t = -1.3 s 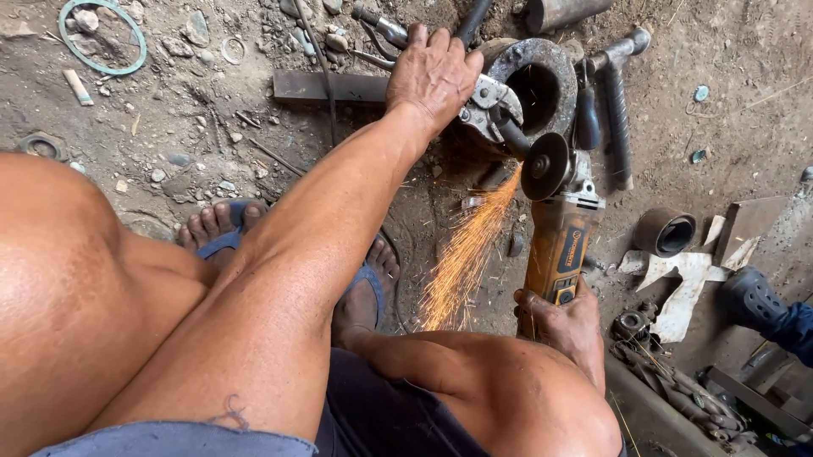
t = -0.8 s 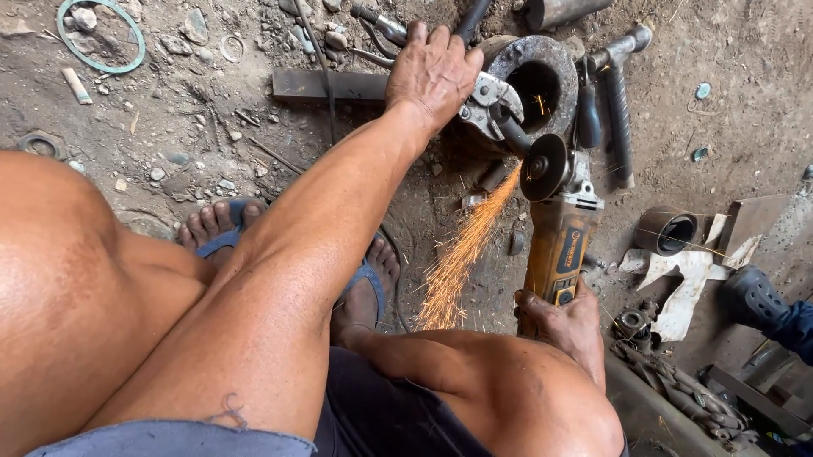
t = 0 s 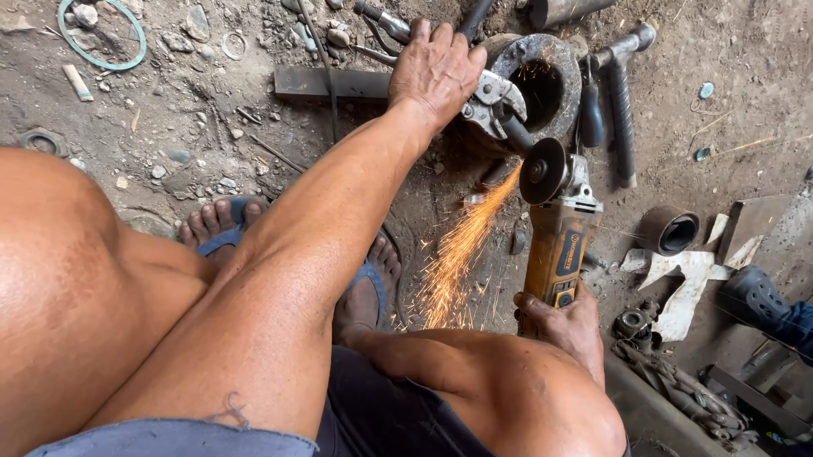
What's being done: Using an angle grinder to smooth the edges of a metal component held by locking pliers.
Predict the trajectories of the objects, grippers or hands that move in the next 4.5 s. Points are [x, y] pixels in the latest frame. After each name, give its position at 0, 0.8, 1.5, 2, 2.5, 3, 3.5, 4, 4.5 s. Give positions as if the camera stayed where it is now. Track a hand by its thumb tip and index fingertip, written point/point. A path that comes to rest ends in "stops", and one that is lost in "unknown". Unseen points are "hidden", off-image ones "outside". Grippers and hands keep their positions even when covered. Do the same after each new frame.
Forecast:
yellow angle grinder: [558, 237] [565, 230] [564, 229] [562, 230] [561, 232] [565, 226] [567, 222] [559, 230] [555, 240]
right hand: [522, 297]/[535, 286] [523, 290]/[544, 277] [527, 291]/[545, 273] [526, 294]/[544, 280] [526, 296]/[542, 284] [522, 288]/[545, 272] [525, 285]/[545, 271] [521, 290]/[540, 277] [520, 301]/[536, 289]

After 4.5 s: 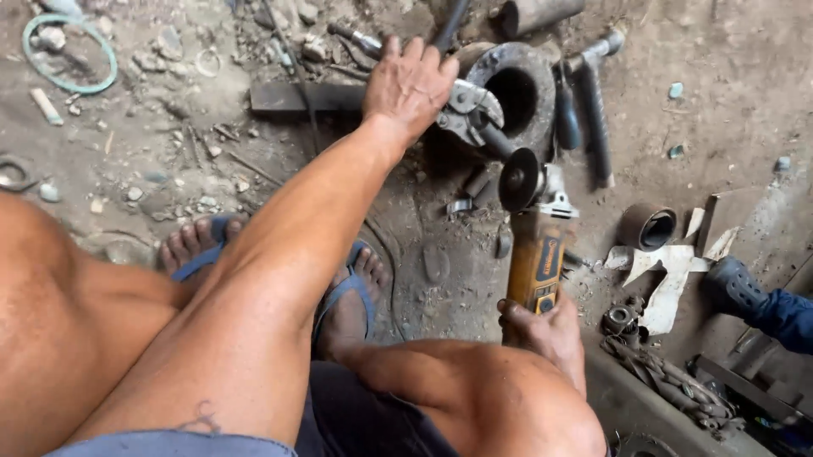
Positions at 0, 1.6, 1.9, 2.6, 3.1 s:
yellow angle grinder: [536, 244] [508, 295] [529, 314] [606, 246] [593, 173]
steel locking pliers: [461, 107] [452, 78] [466, 123] [452, 212] [452, 212]
short metal tube workpiece: [497, 141] [513, 34] [536, 99] [528, 197] hidden
left hand: [422, 77]/[435, 76] [427, 112]/[475, 58] [444, 166]/[442, 120] [504, 334]/[496, 301] [544, 282]/[516, 257]
right hand: [505, 306]/[521, 293] [478, 343]/[485, 332] [494, 356]/[495, 348] [548, 275]/[557, 263] [540, 234]/[543, 204]

